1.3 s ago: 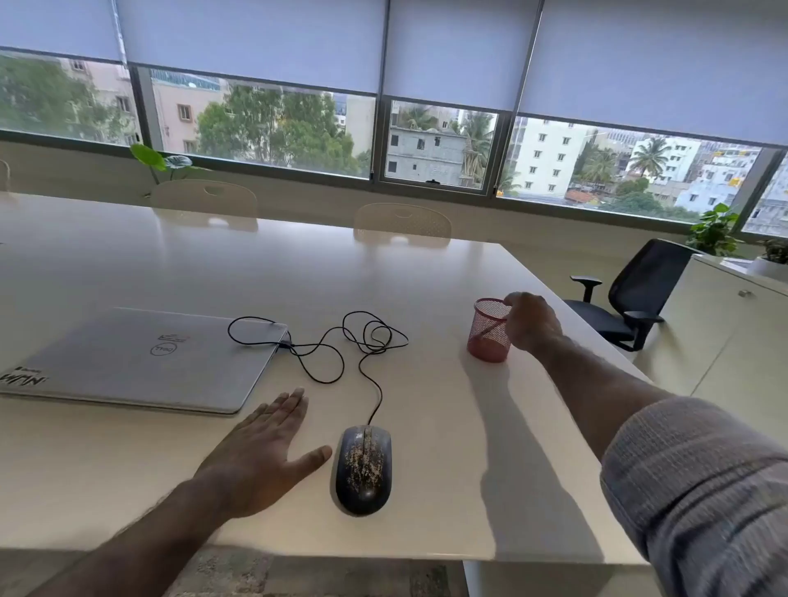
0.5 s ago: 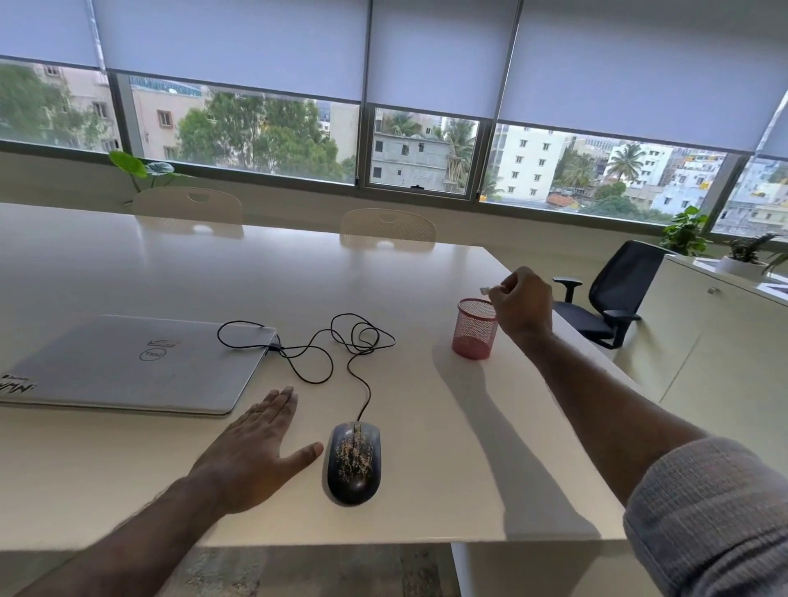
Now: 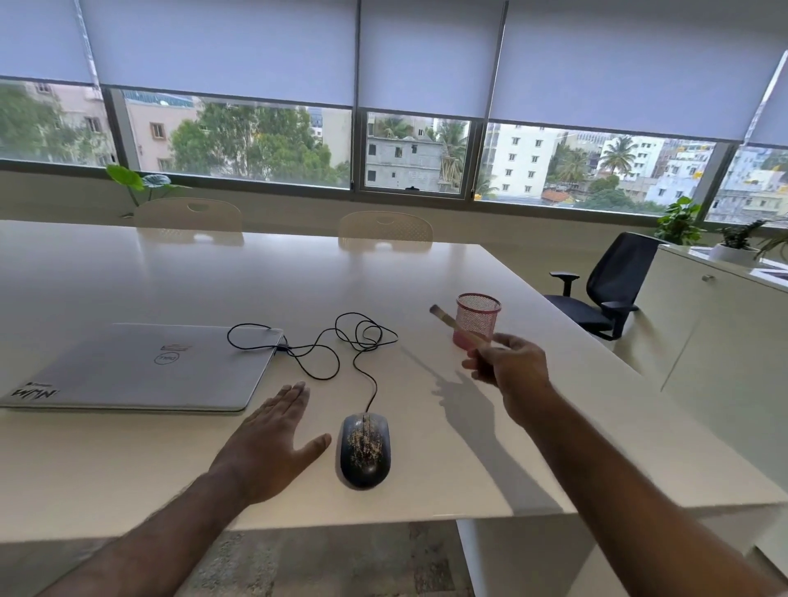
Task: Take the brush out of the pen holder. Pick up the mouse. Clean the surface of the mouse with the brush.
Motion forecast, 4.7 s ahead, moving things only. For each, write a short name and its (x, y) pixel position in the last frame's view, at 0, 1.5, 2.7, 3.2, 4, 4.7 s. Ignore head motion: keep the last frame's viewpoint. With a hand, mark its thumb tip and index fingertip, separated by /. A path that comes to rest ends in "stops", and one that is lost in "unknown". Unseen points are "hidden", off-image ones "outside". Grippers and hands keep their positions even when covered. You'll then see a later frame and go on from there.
small wooden-handled brush: (470, 335) (393, 399) (407, 502) (424, 567) outside (400, 595)
black wired mouse: (364, 450) (366, 455) outside outside outside outside
left hand: (328, 432)/(305, 378) (367, 512)/(347, 422) outside/(312, 570) outside outside outside
right hand: (481, 349)/(485, 338) (415, 430)/(403, 434) (450, 525)/(430, 504) (449, 548)/(440, 559) (427, 565)/(424, 575) (415, 565)/(414, 575)

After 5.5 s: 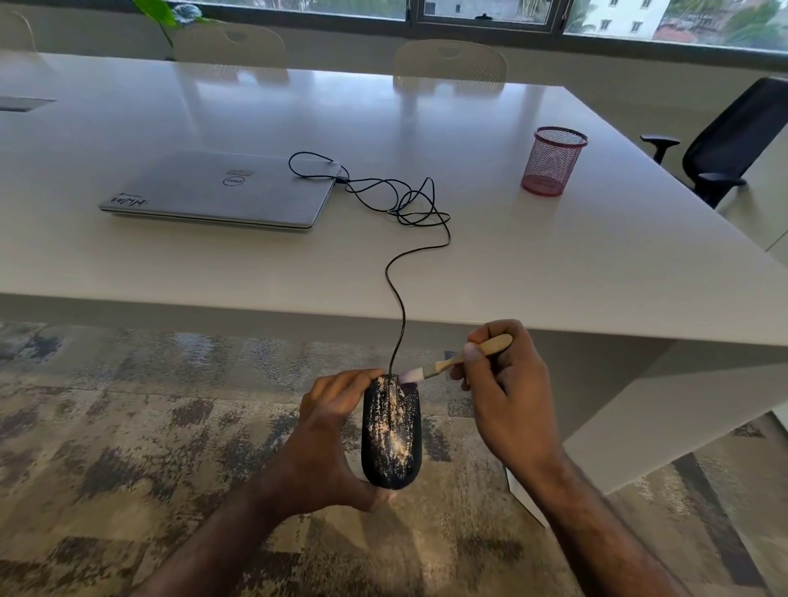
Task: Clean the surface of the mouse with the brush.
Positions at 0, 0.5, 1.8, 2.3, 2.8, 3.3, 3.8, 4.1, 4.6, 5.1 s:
small wooden-handled brush: (456, 361) (460, 358) (475, 360) (466, 379) (467, 381) (454, 379) (453, 386) (449, 384) (458, 385) (468, 377)
right hand: (465, 343)/(468, 346) (469, 344)/(467, 344) (491, 341)/(483, 356) (474, 355)/(473, 376) (475, 357)/(471, 375) (467, 358)/(461, 379) (465, 363)/(460, 381) (462, 360)/(454, 381) (472, 362)/(463, 379) (480, 354)/(473, 374)

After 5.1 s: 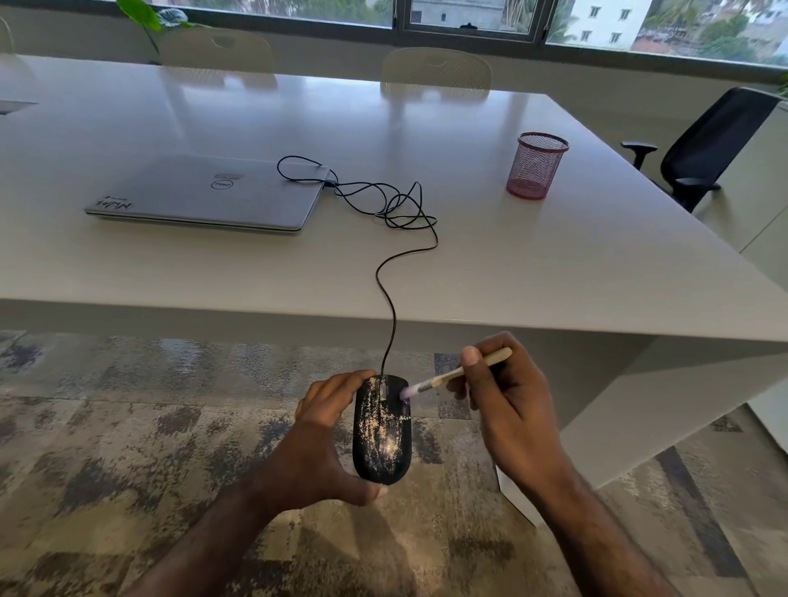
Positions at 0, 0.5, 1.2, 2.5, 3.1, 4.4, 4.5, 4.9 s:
small wooden-handled brush: (456, 373) (456, 380) (453, 370) (458, 390) (443, 397) (451, 398) stops
right hand: (467, 350)/(461, 370) (467, 357)/(462, 377) (468, 351)/(461, 368) (466, 360)/(460, 379) (453, 369)/(452, 389) (469, 374)/(462, 389) (471, 376)/(465, 389) (471, 383)/(464, 395)

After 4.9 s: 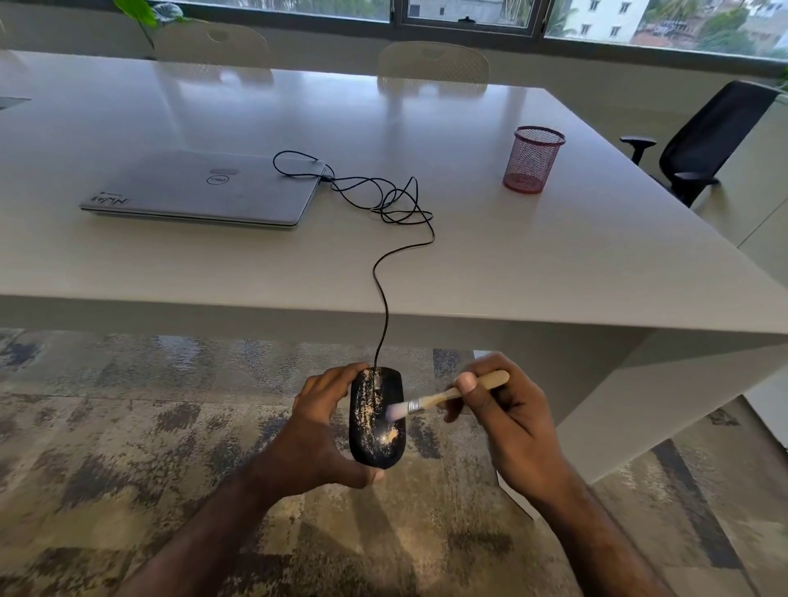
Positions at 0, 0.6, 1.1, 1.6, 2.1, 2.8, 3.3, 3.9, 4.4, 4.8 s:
small wooden-handled brush: (448, 395) (460, 400) (446, 407) (434, 420) (447, 359) (445, 370) (457, 365) (452, 382) (458, 380) (461, 389)
right hand: (465, 376)/(459, 388) (472, 377)/(463, 392) (464, 381)/(454, 398) (450, 390)/(444, 408) (460, 361)/(443, 354) (461, 362)/(443, 366) (472, 359)/(453, 361) (466, 368)/(449, 376) (477, 368)/(457, 370) (478, 374)/(460, 377)

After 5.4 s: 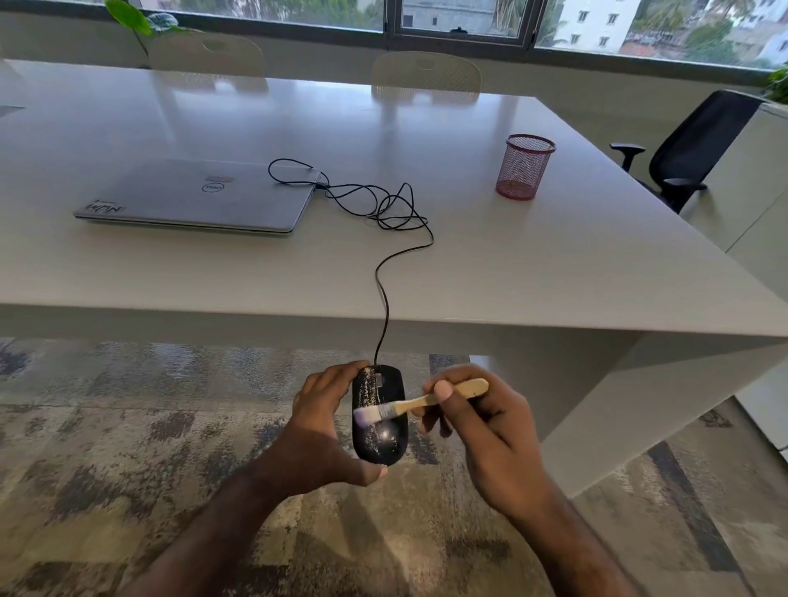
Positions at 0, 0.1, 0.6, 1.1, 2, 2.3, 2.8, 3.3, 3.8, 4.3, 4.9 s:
small wooden-handled brush: (421, 402) (412, 408) (411, 411) (426, 397) (416, 396) (423, 381) (409, 390) (412, 389) (425, 376) (426, 373) (411, 389)
black wired mouse: (379, 416) (380, 413) (383, 415) (387, 417) (391, 413) (392, 410) (394, 413) (396, 417) (395, 418) (396, 425) (398, 429)
left hand: (379, 475)/(374, 360) (380, 474)/(372, 359) (387, 478)/(377, 361) (390, 479)/(379, 363) (396, 472)/(383, 359) (396, 471)/(385, 359) (398, 476)/(394, 365) (400, 479)/(392, 364) (398, 481)/(389, 363) (399, 488)/(389, 368) (400, 492)/(395, 372)
right hand: (441, 386)/(424, 392) (428, 391)/(413, 400) (423, 387)/(411, 401) (440, 380)/(424, 391) (428, 377)/(418, 393) (436, 364)/(424, 379) (418, 370)/(410, 388) (420, 367)/(411, 384) (438, 359)/(426, 374) (438, 355)/(428, 372) (420, 367)/(412, 387)

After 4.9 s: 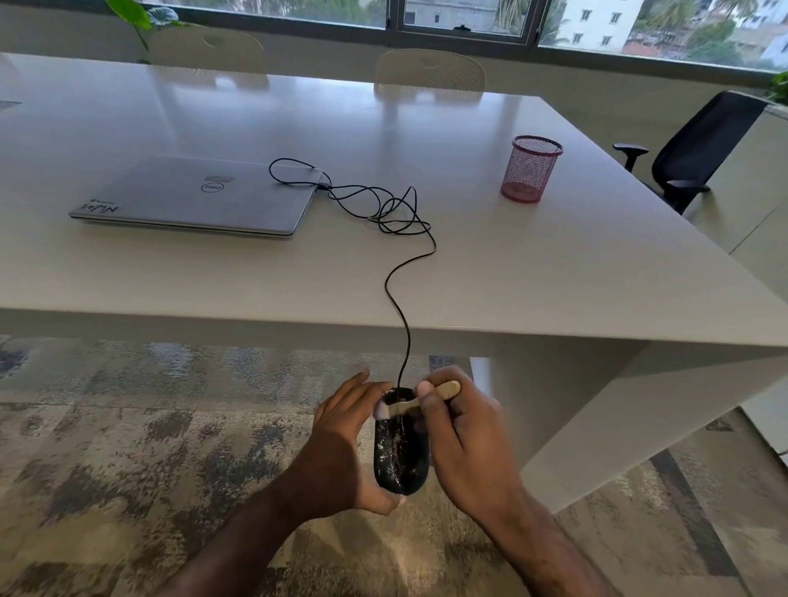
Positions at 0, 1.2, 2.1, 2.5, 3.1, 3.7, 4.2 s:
small wooden-handled brush: (416, 402) (424, 402) (436, 378) (442, 382) (434, 390) (398, 420) (414, 404)
black wired mouse: (401, 441) (399, 440) (398, 443) (398, 443) (396, 433) (390, 420) (388, 419)
left hand: (403, 507)/(398, 382) (399, 505)/(397, 385) (400, 512)/(401, 388) (397, 513)/(395, 389) (397, 495)/(388, 376) (393, 481)/(386, 371) (391, 478)/(382, 366)
right hand: (426, 380)/(417, 400) (433, 380)/(424, 398) (438, 358)/(439, 373) (444, 359)/(445, 376) (434, 364)/(436, 383) (403, 403)/(401, 410) (421, 387)/(417, 402)

